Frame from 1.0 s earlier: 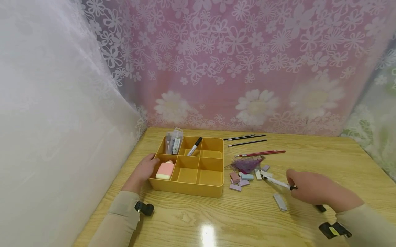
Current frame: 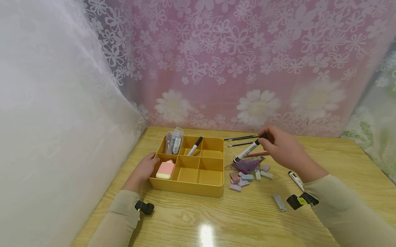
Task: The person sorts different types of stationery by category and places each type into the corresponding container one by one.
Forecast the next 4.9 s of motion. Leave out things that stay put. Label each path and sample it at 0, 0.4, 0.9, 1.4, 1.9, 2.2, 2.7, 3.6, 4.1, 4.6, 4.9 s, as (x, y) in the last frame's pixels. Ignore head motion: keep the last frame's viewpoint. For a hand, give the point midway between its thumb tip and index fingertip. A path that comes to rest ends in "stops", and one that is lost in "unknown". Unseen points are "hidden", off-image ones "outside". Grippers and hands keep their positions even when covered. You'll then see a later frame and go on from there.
white marker with black cap: (247, 150) (229, 140) (201, 141) (189, 144) (195, 146) stops
white marker with black cap: (298, 181) (298, 181) (298, 181) (298, 181) (298, 181) (298, 181) (298, 181) (298, 181) (298, 181) (298, 181) (309, 191)
right hand: (262, 139) (242, 129) (211, 131) (194, 134) (197, 137) (201, 134) (211, 136) (259, 146) (289, 164) (313, 197) (322, 205)

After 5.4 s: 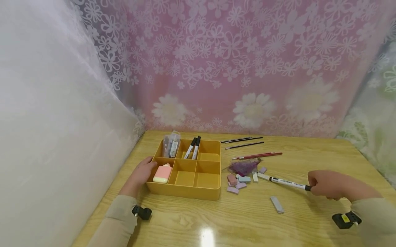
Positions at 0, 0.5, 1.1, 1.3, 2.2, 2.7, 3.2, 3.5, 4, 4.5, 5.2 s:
white marker with black cap: (293, 185) (285, 169) (253, 153) (243, 148) (194, 142) (184, 149) (186, 150) stops
right hand: (315, 188) (297, 162) (265, 138) (254, 135) (203, 133) (189, 141) (189, 140) (193, 133) (205, 134) (233, 136) (265, 147)

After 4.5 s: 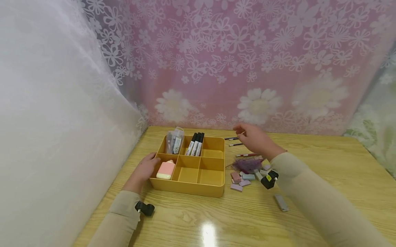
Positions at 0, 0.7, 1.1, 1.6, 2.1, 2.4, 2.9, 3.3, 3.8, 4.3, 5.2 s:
red paintbrush: (249, 155) (249, 155) (260, 153) (259, 153) (259, 150) (260, 150) (269, 144) (266, 138) (232, 127) (211, 134) (208, 140)
red paintbrush: (261, 152) (261, 152) (261, 152) (257, 149) (258, 139) stops
right hand: (238, 132) (270, 143) (275, 149) (273, 154) (272, 153) (272, 154) (276, 150) (267, 136) (235, 127) (215, 132) (224, 131)

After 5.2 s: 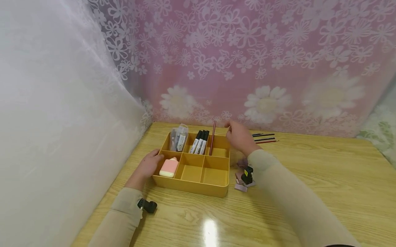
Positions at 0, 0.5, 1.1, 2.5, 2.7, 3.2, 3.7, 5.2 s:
black paintbrush: (250, 136) (250, 136) (243, 137) (252, 151) (253, 149) (253, 144) (250, 128) (215, 139)
right hand: (230, 130) (243, 136) (247, 139) (260, 147) (260, 146) (260, 143) (253, 127) (230, 130)

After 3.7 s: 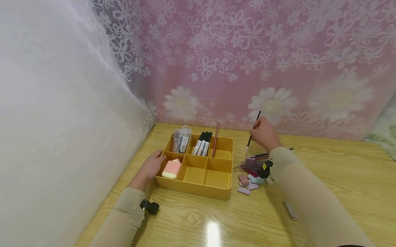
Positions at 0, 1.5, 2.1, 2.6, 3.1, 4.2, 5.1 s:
black paintbrush: (254, 130) (216, 141) stops
black paintbrush: (264, 155) (264, 155) (264, 155) (264, 155) (261, 159) (274, 149) (243, 129)
right hand: (257, 129) (233, 131) (263, 140) (271, 151) (273, 155) (275, 150) (247, 128)

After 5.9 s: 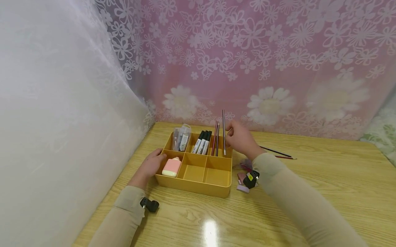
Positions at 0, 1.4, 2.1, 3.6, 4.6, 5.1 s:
black paintbrush: (224, 132) (218, 139) stops
black paintbrush: (272, 151) (262, 146) (266, 148) (243, 125) (228, 135) (230, 145)
right hand: (231, 133) (276, 151) (276, 149) (241, 121) (228, 133) (230, 133)

